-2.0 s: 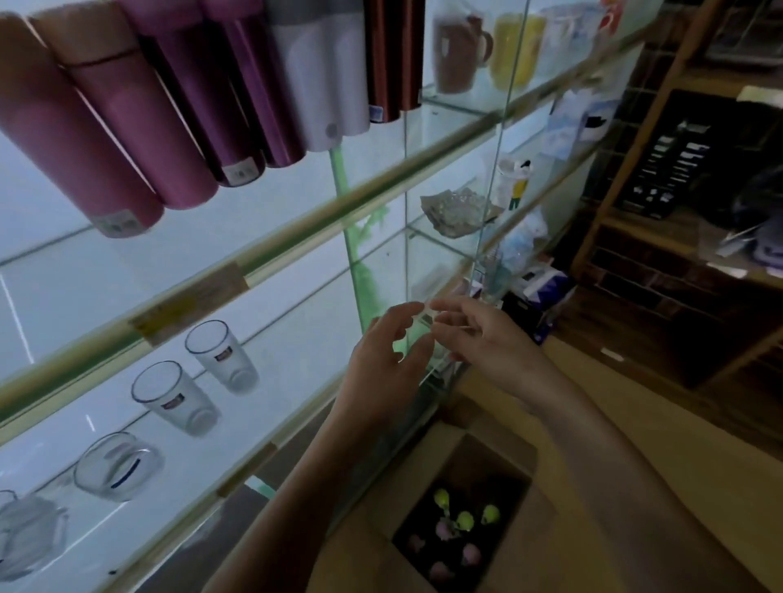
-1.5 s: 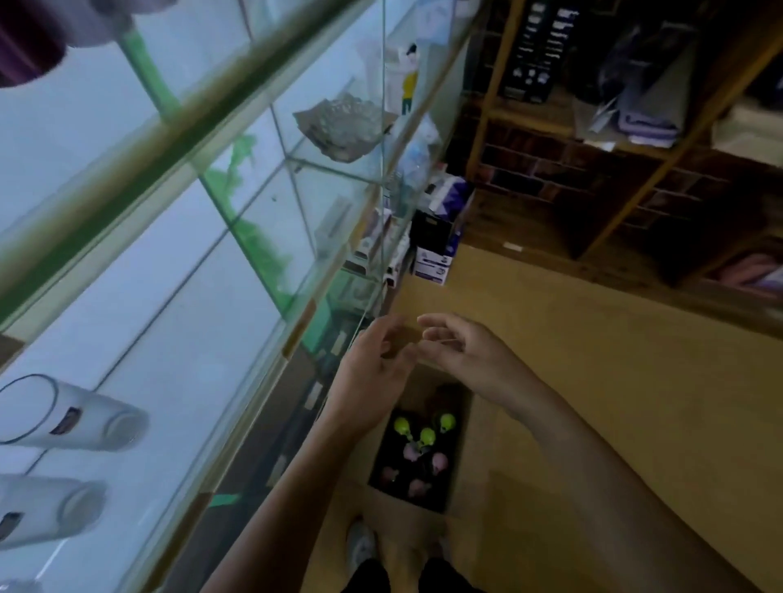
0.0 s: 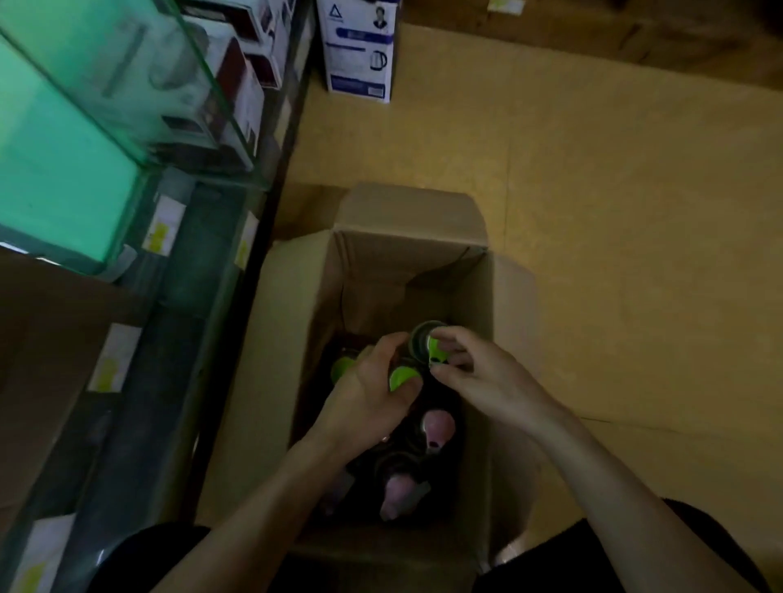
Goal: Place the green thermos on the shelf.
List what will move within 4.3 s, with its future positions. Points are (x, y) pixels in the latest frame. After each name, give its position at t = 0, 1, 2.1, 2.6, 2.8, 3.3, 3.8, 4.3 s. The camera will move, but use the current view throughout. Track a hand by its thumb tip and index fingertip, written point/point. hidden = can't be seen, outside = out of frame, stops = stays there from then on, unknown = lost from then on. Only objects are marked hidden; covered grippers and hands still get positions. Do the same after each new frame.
green-sleeved bottle with steel lid: (432, 348) (432, 348) (430, 331) (424, 330) (417, 330) (416, 329) (416, 314) (406, 314)
left hand: (419, 375)/(409, 330) (439, 361)/(416, 351) (415, 331)/(412, 331) (409, 295)/(404, 295) (400, 284)/(398, 283) (374, 273)/(382, 272) (384, 285)/(405, 276) (419, 318)/(398, 279)
right hand: (429, 364)/(427, 330) (453, 338)/(430, 299) (436, 332)/(428, 297) (422, 312)/(430, 265) (412, 315)/(420, 277) (403, 319)/(407, 277) (418, 280)/(403, 262) (413, 274)/(391, 277)

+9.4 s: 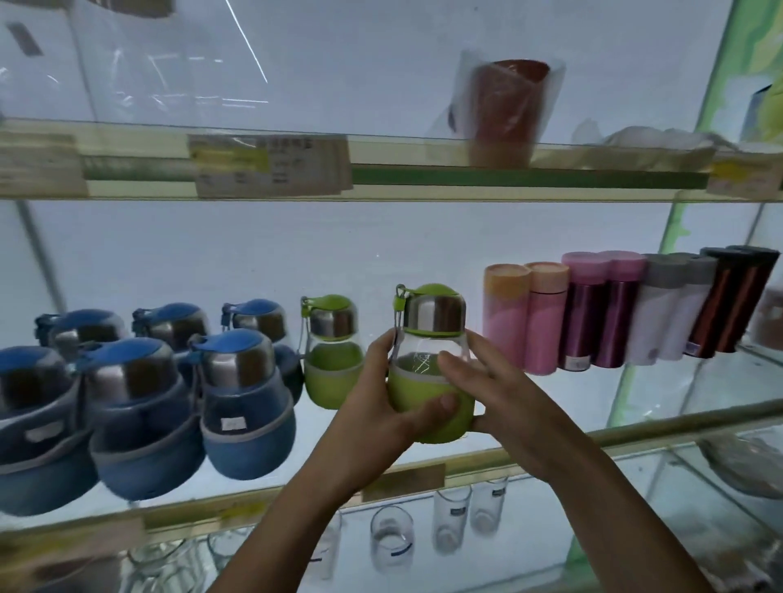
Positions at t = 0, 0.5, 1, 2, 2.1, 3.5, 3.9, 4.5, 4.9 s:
green-sleeved bottle with steel lid: (432, 364) (371, 376) (366, 379) (348, 390) (347, 390) (335, 392) (328, 395) (328, 395) hidden
left hand: (448, 402)/(413, 327) (383, 406)/(352, 340) (388, 393)/(339, 336) (360, 434)/(285, 358) (358, 436)/(288, 357) (356, 421)/(324, 370) (433, 411)/(430, 388) (665, 483)/(659, 446) (780, 583)/(754, 531)
right hand: (441, 356)/(429, 325) (368, 369)/(363, 340) (366, 377)/(363, 342) (343, 392)/(353, 345) (341, 395)/(352, 347) (356, 393)/(362, 351) (435, 396)/(429, 366) (664, 464)/(646, 432) (776, 563)/(752, 526)

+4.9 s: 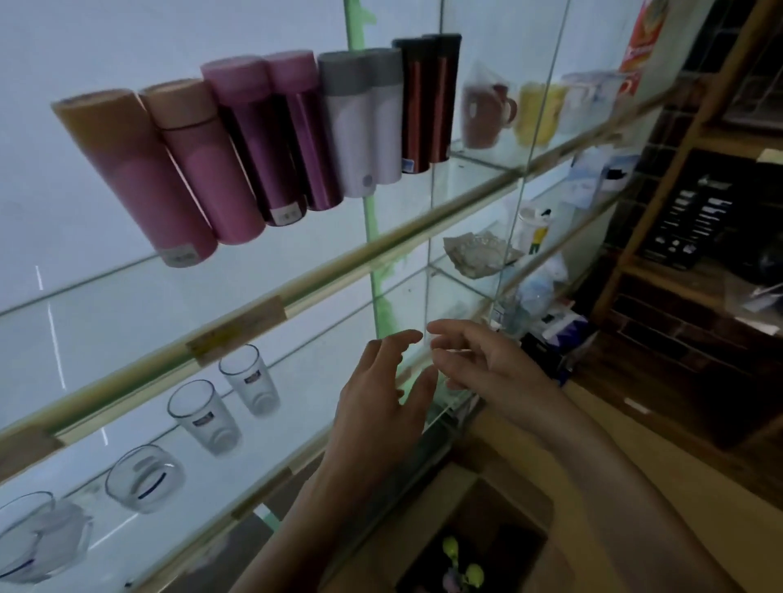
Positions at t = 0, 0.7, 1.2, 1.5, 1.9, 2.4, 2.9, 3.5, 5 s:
green-sleeved bottle with steel lid: (450, 550) (450, 550) (450, 550) (450, 550) (450, 550) (450, 550) (450, 550) (458, 550) (473, 539)
left hand: (434, 366)/(423, 329) (474, 426)/(477, 400) (465, 485)/(470, 462) (472, 522)/(472, 504) (460, 553)/(461, 536) (460, 558)/(457, 540) (461, 558)/(454, 528) (467, 567)/(453, 536) (470, 520)/(472, 519)
right hand: (434, 350)/(424, 324) (476, 413)/(480, 402) (487, 490)/(492, 481) (486, 530)/(490, 522) (479, 562)/(484, 554) (468, 561)/(473, 547) (468, 563)/(472, 548) (468, 564)/(472, 548) (472, 543)/(485, 523)

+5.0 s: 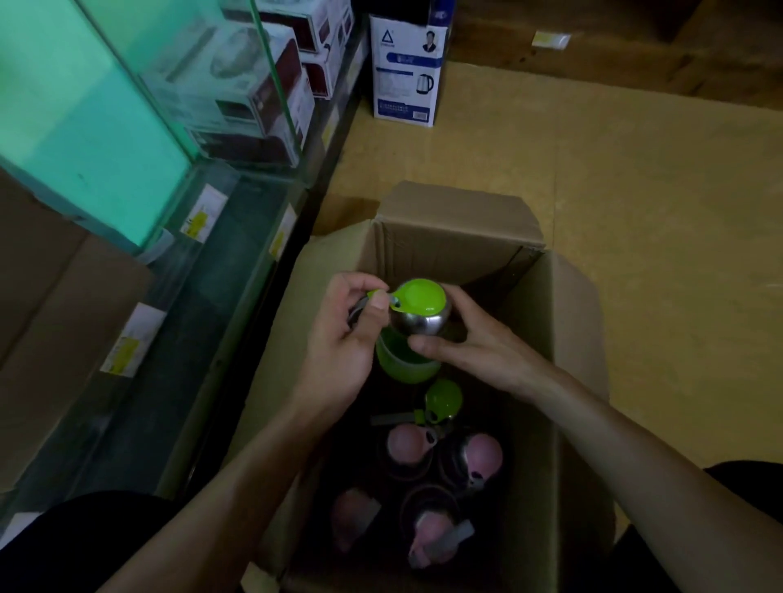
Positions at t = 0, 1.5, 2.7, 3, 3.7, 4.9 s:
green-sleeved bottle with steel lid: (414, 330) (411, 295) hidden hidden hidden hidden
left hand: (383, 296)/(388, 289) (445, 349)/(408, 305) unknown
right hand: (410, 343)/(419, 288) (433, 306)/(416, 298) unknown

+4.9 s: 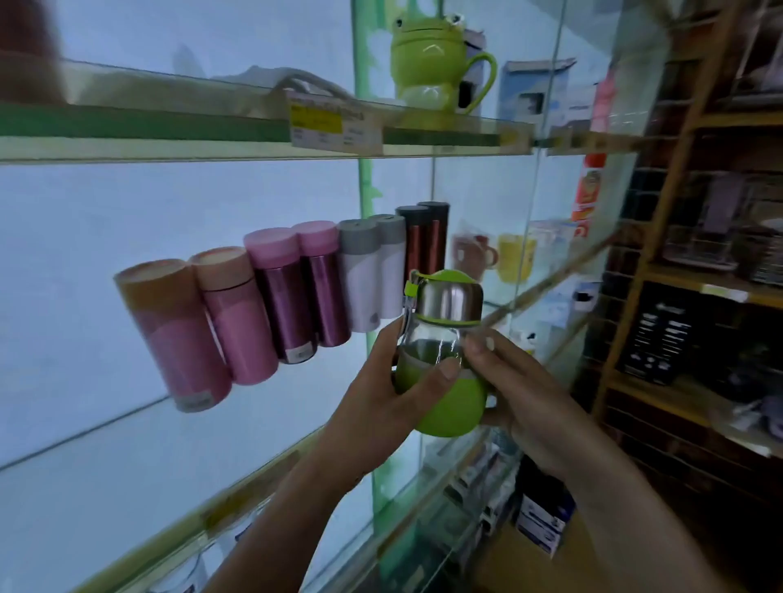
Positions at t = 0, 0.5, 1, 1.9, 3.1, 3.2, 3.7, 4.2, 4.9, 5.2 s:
green-sleeved bottle with steel lid: (443, 355) (319, 357) (100, 408) outside outside outside outside outside outside outside
left hand: (453, 365)/(436, 320) (333, 375)/(305, 325) (140, 430)/(71, 363) (50, 464)/outside (34, 478)/outside (36, 477)/outside (21, 479)/outside (14, 492)/outside (81, 465)/(32, 422) (171, 436)/(139, 386)
right hand: (467, 341)/(441, 323) (340, 335)/(311, 327) (127, 373)/(94, 368) outside outside/(16, 392) outside/(12, 392) outside outside (73, 445)/(80, 397) (142, 411)/(157, 370)

